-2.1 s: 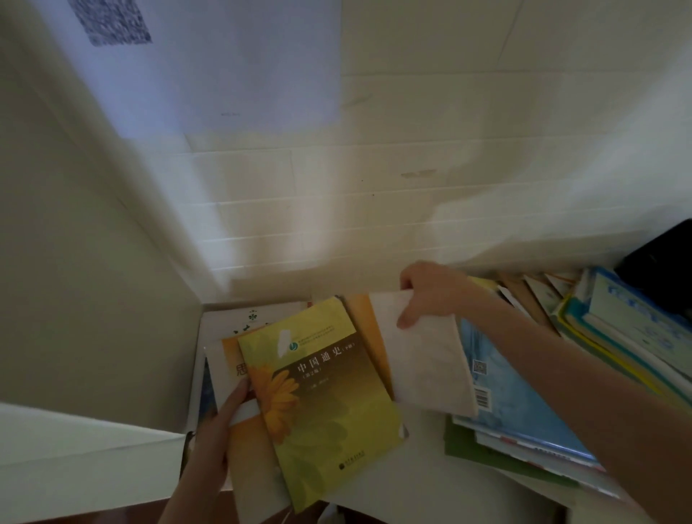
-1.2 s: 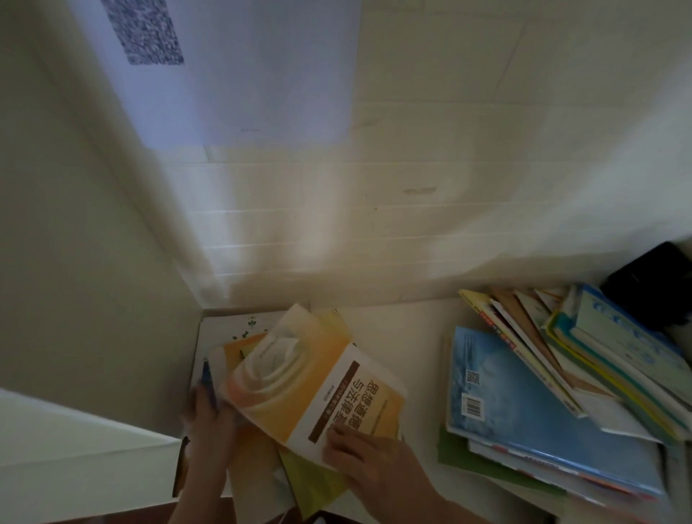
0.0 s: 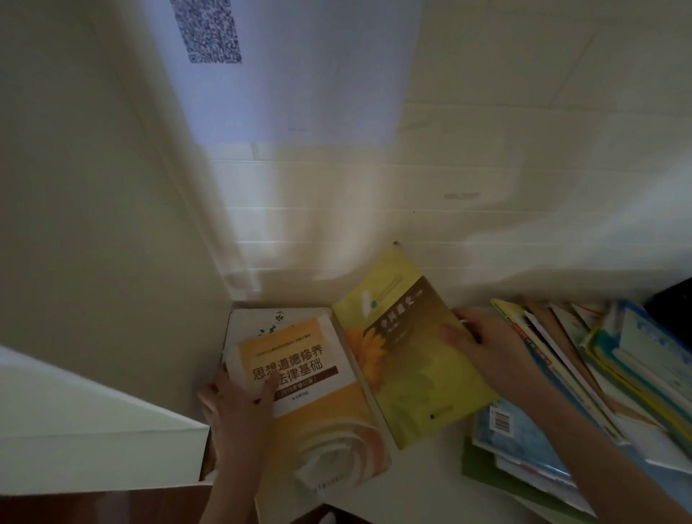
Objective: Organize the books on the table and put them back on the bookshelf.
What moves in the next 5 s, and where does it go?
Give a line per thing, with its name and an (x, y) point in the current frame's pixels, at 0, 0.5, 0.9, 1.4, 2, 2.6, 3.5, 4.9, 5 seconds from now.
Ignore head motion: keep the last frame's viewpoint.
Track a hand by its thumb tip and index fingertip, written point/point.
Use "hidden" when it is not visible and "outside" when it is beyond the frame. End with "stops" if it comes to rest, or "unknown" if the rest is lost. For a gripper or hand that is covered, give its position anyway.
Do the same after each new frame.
olive-green history book with sunflower cover: (413, 348) (326, 409) (310, 412) (326, 410) (404, 385) (411, 389) (460, 387) stops
orange and white textbook: (283, 502) (266, 477) hidden hidden hidden hidden hidden hidden hidden
yellow classical Chinese study book: (557, 370) (557, 370) (557, 370) (557, 370) (557, 370) (557, 370) (551, 352) outside outside
bunch of magazines with white lamp-design cover: (589, 367) (589, 367) (589, 367) (589, 367) (589, 367) (589, 367) (581, 349) outside outside
left hand: (282, 378)/(228, 373) (236, 363)/(249, 370) (273, 364)/(261, 363) (306, 375)/(280, 372) (377, 363)/(352, 343) (395, 375)/(391, 345) (567, 415)/(550, 413) (658, 266)/(646, 310) (676, 280)/(644, 287)
right hand: (438, 322)/(433, 322) (359, 397)/(376, 374) (332, 407)/(365, 369) (348, 400)/(358, 398) (419, 391)/(418, 399) (401, 396)/(417, 348) (595, 465)/(598, 414) outside outside

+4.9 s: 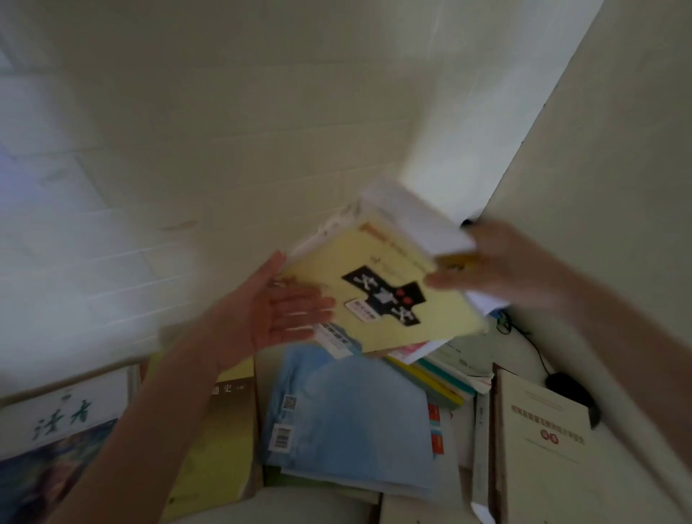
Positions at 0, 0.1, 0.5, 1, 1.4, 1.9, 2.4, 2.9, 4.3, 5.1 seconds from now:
yellow classical Chinese study book: (378, 294) (391, 273) (398, 368) (375, 435) (373, 419) (347, 409) (344, 402) stops
bunch of magazines with white lamp-design cover: (422, 227) (444, 180) (380, 224) (377, 338) (389, 317) (446, 338) (442, 282) (450, 241) (381, 335) (289, 369)
left hand: (287, 258)/(321, 291) (294, 267)/(302, 274) (346, 319)/(348, 303) (340, 386)/(338, 374) (334, 371)/(332, 353) (305, 364)/(298, 359) (382, 301)/(371, 276) (401, 256)/(402, 251) (341, 370)/(312, 321) (265, 384)/(253, 346)
right hand: (427, 281)/(429, 275) (446, 239)/(444, 228) (421, 275)/(408, 268) (418, 346)/(410, 354) (430, 324)/(424, 322) (491, 272)/(488, 268) (506, 207)/(501, 204) (554, 135)/(527, 149) (409, 363)/(442, 322) (323, 378)/(319, 326)

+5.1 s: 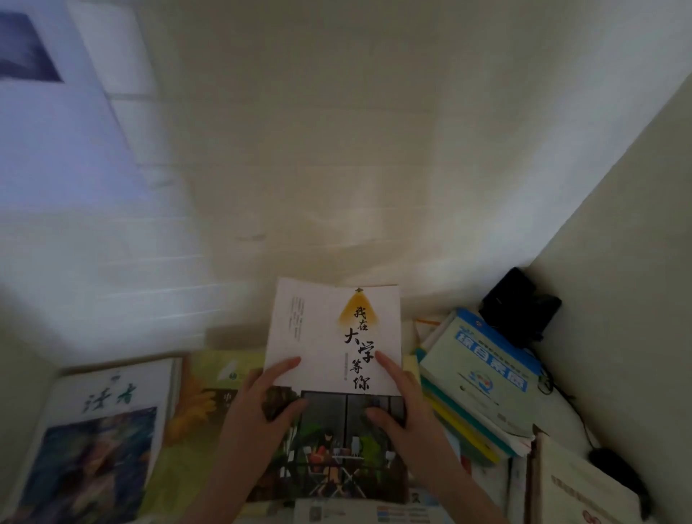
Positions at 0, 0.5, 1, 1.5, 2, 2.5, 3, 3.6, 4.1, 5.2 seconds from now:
bunch of magazines with white lamp-design cover: (337, 391) (139, 450) (145, 452) (131, 448) (130, 398) stops
stack of exam books with blue and pale green cover: (481, 378) (481, 378) (481, 378) (481, 378) (481, 378) (474, 376) (471, 380) (475, 373) (504, 405) (425, 389)
left hand: (308, 401)/(304, 362) (66, 474)/(62, 440) (61, 500)/(72, 443) (84, 419)/(89, 386) (354, 398)/(366, 380) (459, 367)/(458, 349) (455, 370)/(437, 341) (466, 352)/(430, 343) (496, 374)/(479, 373) (415, 403)/(382, 340)
right hand: (364, 406)/(369, 354) (125, 455)/(137, 401) (129, 475)/(141, 403) (94, 467)/(125, 393) (376, 410)/(400, 375) (523, 409)/(531, 424) (504, 434)/(510, 441) (543, 406)/(545, 409) (591, 452)/(591, 453) (475, 437)/(479, 395)

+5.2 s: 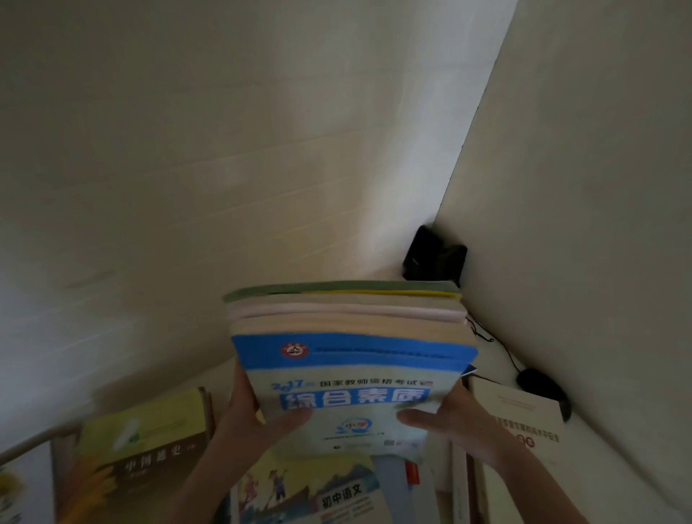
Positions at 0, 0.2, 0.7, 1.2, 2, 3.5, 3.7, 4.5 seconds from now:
stack of exam books with blue and pale green cover: (351, 378) (352, 373) (344, 381) (345, 366) (341, 356) hidden hidden hidden
left hand: (319, 413)/(279, 351) (321, 382)/(287, 339) (300, 403)/(241, 342) (307, 398)/(280, 344) (300, 399)/(283, 334) unknown
right hand: (397, 418)/(396, 371) (393, 397)/(408, 354) (392, 411)/(429, 359) (391, 399)/(417, 354) (391, 402)/(395, 358) unknown

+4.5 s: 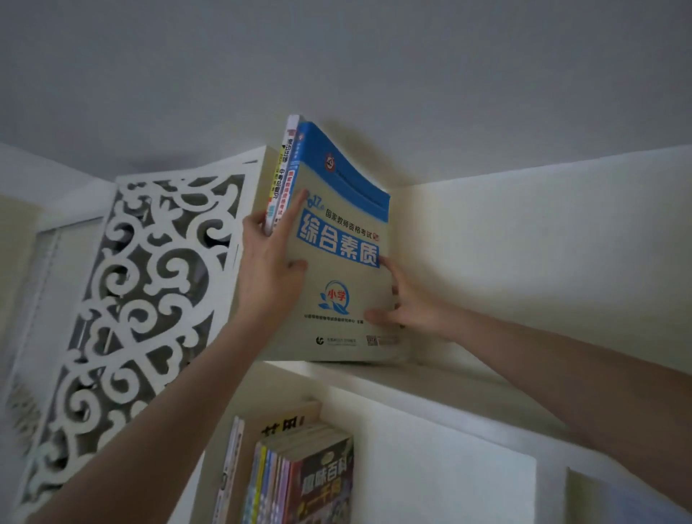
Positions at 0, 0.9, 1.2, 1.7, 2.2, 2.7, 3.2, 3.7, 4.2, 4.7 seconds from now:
stack of exam books with blue and pale green cover: (330, 254) (299, 261) (297, 261) (297, 258) (298, 256) (299, 257) (472, 310) hidden hidden hidden
left hand: (295, 261)/(299, 189) (273, 253)/(242, 205) (299, 299)/(257, 240) (284, 292)/(246, 241) (283, 294)/(257, 236) (283, 318)/(290, 268) (683, 425)/outside unknown
right hand: (363, 319)/(376, 258) (322, 340)/(333, 298) (319, 339)/(326, 300) (306, 336)/(316, 296) (306, 322)/(321, 281) (311, 325)/(332, 280) outside/(637, 390) unknown

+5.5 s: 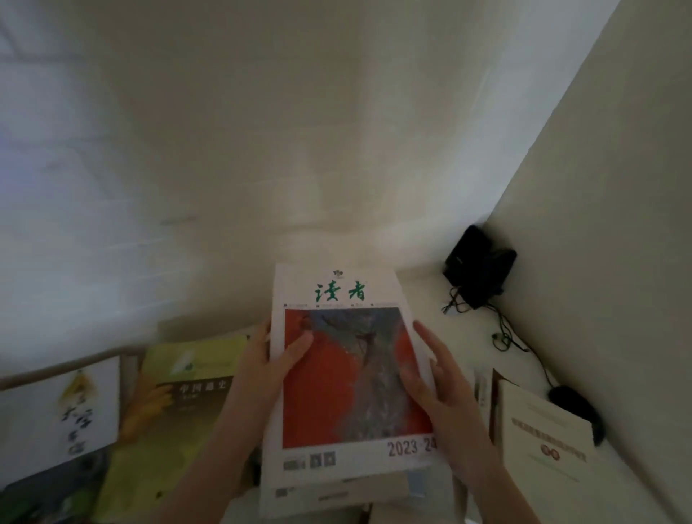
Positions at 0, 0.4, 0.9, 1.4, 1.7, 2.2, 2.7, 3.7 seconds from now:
Reader magazine with red cover picture: (348, 373) outside outside outside outside hidden hidden hidden
stack of books with cream cover and red title: (543, 459) (543, 459) (543, 459) (543, 459) (543, 459) (543, 459) (533, 480) (607, 420)
left hand: (311, 334)/(303, 316) (21, 508)/(7, 457) (1, 455)/outside (22, 461)/(35, 435) (170, 380)/(184, 352) (458, 443)/(464, 419) (519, 453)/(500, 416) (577, 434)/(558, 371)
right hand: (402, 369)/(412, 322) (140, 497)/(145, 438) (56, 478)/(82, 414) (57, 472)/(73, 435) (180, 406)/(199, 364) (499, 457)/(515, 432) (564, 485)/(601, 487) (611, 480)/(595, 440)

